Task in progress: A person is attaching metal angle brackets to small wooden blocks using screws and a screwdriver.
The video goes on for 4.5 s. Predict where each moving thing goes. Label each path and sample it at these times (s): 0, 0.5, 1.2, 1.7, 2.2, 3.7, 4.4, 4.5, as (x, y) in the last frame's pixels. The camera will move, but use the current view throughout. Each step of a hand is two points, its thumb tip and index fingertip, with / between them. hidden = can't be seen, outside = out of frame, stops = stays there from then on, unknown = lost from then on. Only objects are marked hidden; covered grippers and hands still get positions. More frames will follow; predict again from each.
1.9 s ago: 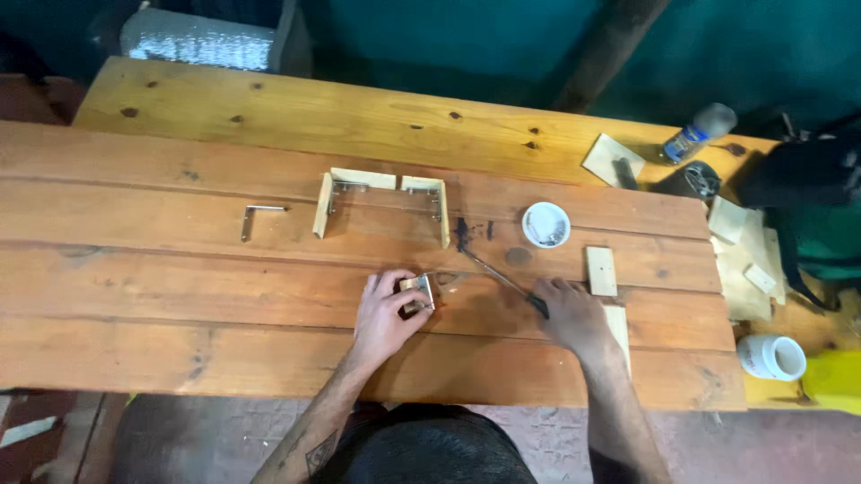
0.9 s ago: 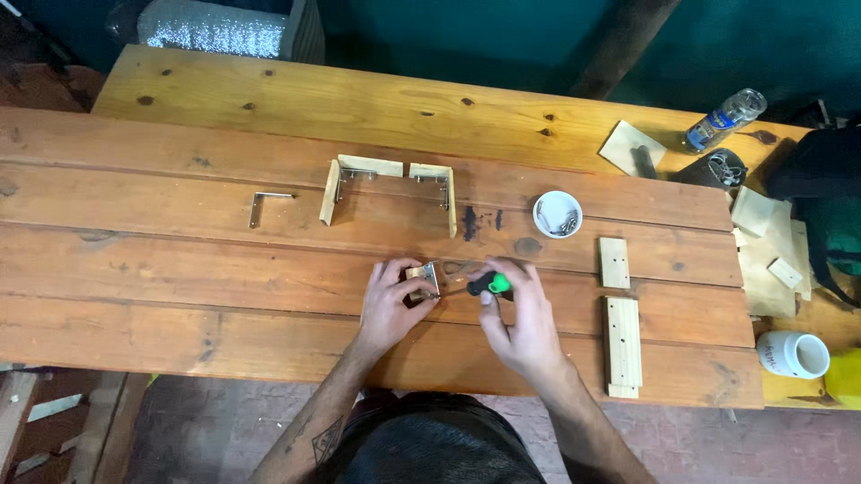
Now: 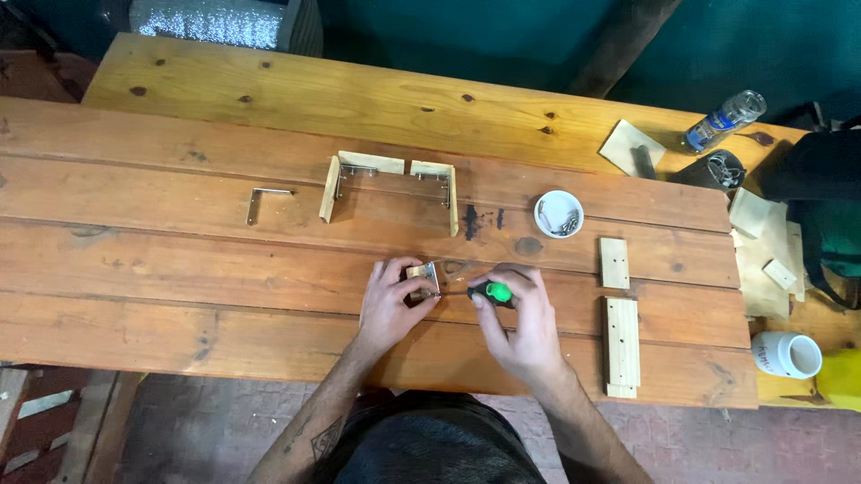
green and black screwdriver: (480, 290) (478, 291) (462, 305) (449, 304) (470, 298) (463, 308) (467, 293) (469, 296)
right hand: (479, 295)/(488, 274) (479, 296)/(484, 272) (472, 310)/(457, 292) (455, 314)/(446, 301) (461, 307)/(481, 301) (455, 319)/(473, 309) (465, 298)/(466, 283) (463, 302)/(474, 292)

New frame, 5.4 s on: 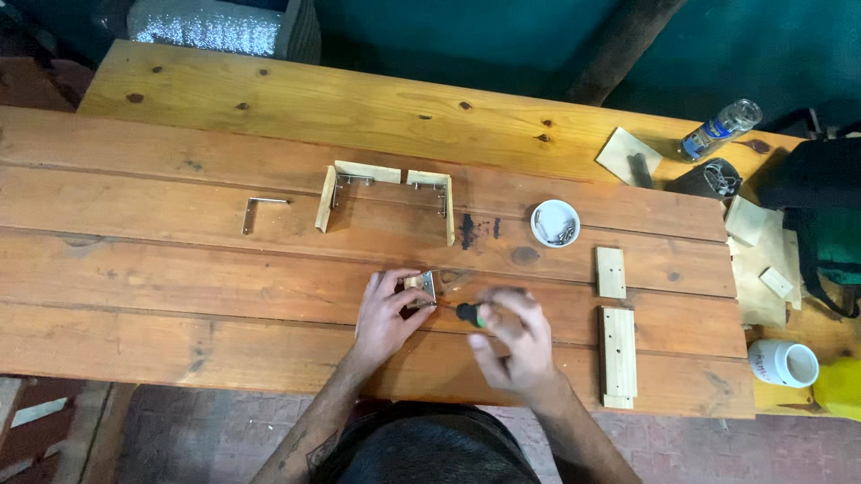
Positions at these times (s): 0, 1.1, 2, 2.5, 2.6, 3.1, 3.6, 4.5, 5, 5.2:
green and black screwdriver: (465, 312) (468, 307) (455, 301) (464, 300) (465, 301) (544, 279) (518, 296) (506, 283) stops
small wooden block with angle bracket: (420, 285) (419, 286) (420, 286) (422, 293) (421, 294) (424, 298) (428, 304) (388, 281) (385, 273) (384, 274)
long drilled wooden block: (619, 352) (619, 352) (619, 352) (619, 352) (619, 352) (619, 352) (619, 352) (619, 352) (647, 349) (643, 350)
left hand: (432, 308)/(429, 302) (431, 309)/(431, 303) (432, 308)/(430, 301) (432, 318)/(424, 294) (429, 314)/(419, 297) (431, 319)/(432, 298) (436, 323)/(433, 299) (389, 297)/(398, 262) (378, 289)/(385, 250) (375, 290)/(386, 252)
right hand: (464, 334)/(476, 314) (482, 321)/(481, 309) (458, 310)/(456, 294) (463, 308)/(472, 288) (467, 309)/(476, 288) (543, 298)/(574, 299) (519, 320)/(535, 319) (636, 300)/(649, 292) (609, 350)/(633, 342) (608, 352)/(631, 340)

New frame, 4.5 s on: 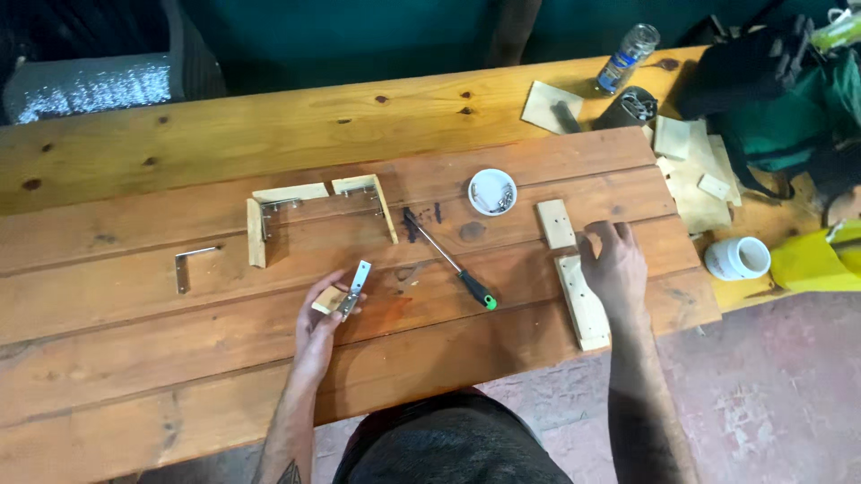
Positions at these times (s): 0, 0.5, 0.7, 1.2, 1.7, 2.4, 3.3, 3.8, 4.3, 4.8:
small wooden block with angle bracket: (336, 297) (333, 289) (333, 291) (344, 293) (348, 303) (351, 285) (364, 268) stops
long drilled wooden block: (583, 298) (584, 291) (583, 292) (457, 290) (373, 308) (370, 305) (379, 316) stops
left hand: (339, 313)/(343, 275) (328, 308)/(328, 267) (326, 309)/(330, 268) (340, 315)/(338, 275) (346, 318)/(339, 284) (336, 292)/(339, 277) (353, 302)/(353, 287) (362, 302)/(359, 282) stops
right hand: (580, 244)/(589, 232) (567, 298)/(588, 284) (567, 300)/(586, 282) (471, 306)/(470, 282) (388, 330)/(384, 311) (370, 334)/(371, 326) (382, 374)/(368, 321) (376, 367)/(365, 321) stops

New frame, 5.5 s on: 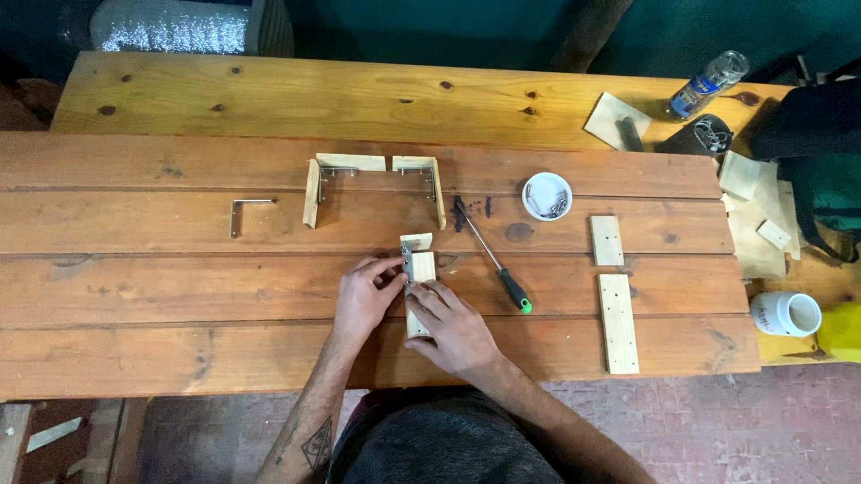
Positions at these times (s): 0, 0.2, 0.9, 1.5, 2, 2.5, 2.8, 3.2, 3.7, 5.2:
small metal screw: hidden hidden hidden hidden hidden (485, 216) (410, 263) (407, 265) (402, 265) (405, 272)
right hand: (409, 343)/(406, 299) (409, 342)/(406, 300) (560, 202)/(555, 197) (564, 204)/(560, 201) (561, 199)/(556, 195) (493, 222)/(489, 214) (417, 270)/(412, 263) (411, 266)/(408, 258) (407, 267)/(406, 261) (413, 284)/(412, 272)

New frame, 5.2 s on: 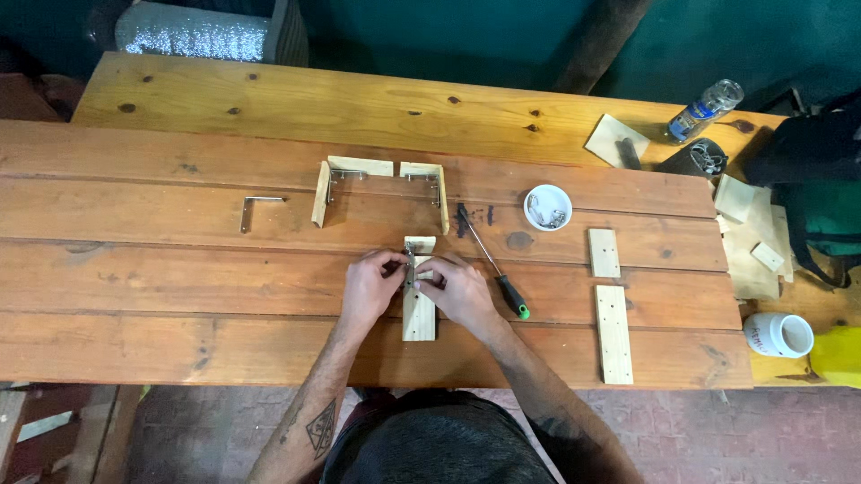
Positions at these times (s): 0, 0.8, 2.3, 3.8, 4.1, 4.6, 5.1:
green and black screwdriver: (496, 269) (496, 269) (443, 256) (422, 275) (411, 259) (416, 254) (428, 243)
right hand: (418, 285)/(417, 273) (454, 279)/(456, 260) (453, 264)/(449, 229) (411, 280)/(405, 280) (408, 275)/(389, 268) (419, 256)/(407, 238) (425, 247)/(430, 226)

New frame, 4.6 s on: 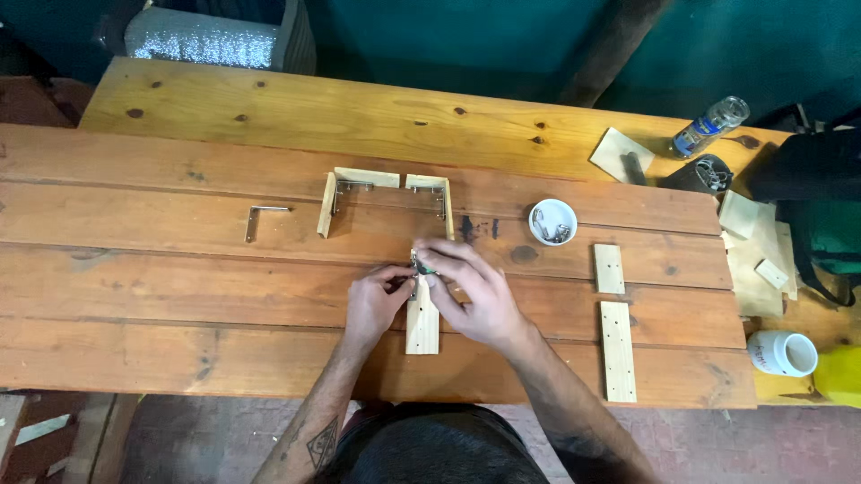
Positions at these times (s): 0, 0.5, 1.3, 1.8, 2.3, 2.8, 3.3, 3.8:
green and black screwdriver: (422, 268) (435, 257) (423, 259) (417, 265) (404, 274) (409, 271) (434, 250) (443, 249)
right hand: (426, 271)/(414, 254) (432, 262)/(437, 242) (425, 263)/(423, 235) (414, 275)/(412, 253) (411, 279)/(399, 268) (414, 276)/(402, 266) (430, 259)/(437, 241) (440, 254)/(451, 234)

